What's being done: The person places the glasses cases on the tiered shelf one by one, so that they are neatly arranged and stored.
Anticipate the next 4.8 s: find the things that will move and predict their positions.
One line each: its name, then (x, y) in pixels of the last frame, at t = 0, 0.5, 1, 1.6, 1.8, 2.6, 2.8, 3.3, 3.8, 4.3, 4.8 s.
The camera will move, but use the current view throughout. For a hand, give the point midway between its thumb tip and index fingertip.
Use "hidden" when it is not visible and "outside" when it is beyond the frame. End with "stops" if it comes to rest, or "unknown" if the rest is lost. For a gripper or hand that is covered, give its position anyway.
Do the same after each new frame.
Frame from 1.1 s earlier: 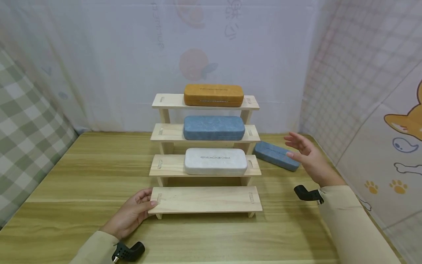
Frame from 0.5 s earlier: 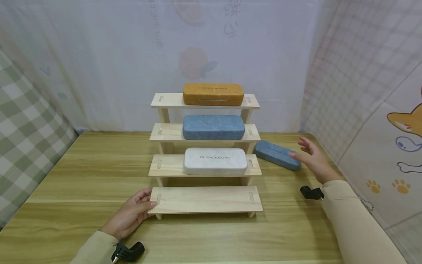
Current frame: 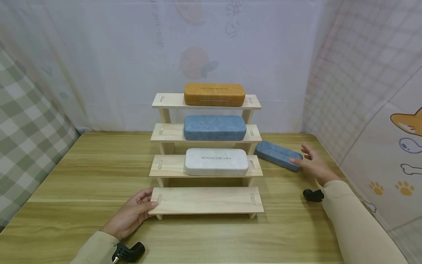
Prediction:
blue glasses case: (279, 156) (279, 156) (279, 155) (279, 155) (280, 155) (290, 152) (295, 152) (301, 157) (302, 164) (295, 181) (276, 196)
right hand: (303, 151) (302, 156) (300, 159) (300, 159) (302, 157) (311, 156) (315, 157) (325, 163) (327, 171) (320, 187) (303, 201)

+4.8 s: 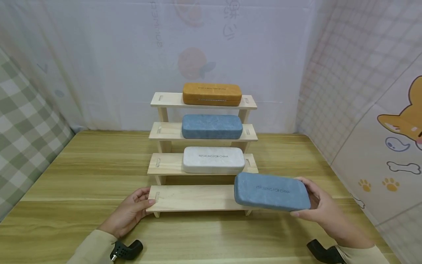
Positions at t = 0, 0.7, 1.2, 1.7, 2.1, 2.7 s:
blue glasses case: (272, 192) (238, 196) (224, 195) (216, 194) stops
right hand: (296, 197) (262, 198) (247, 197) (239, 196) stops

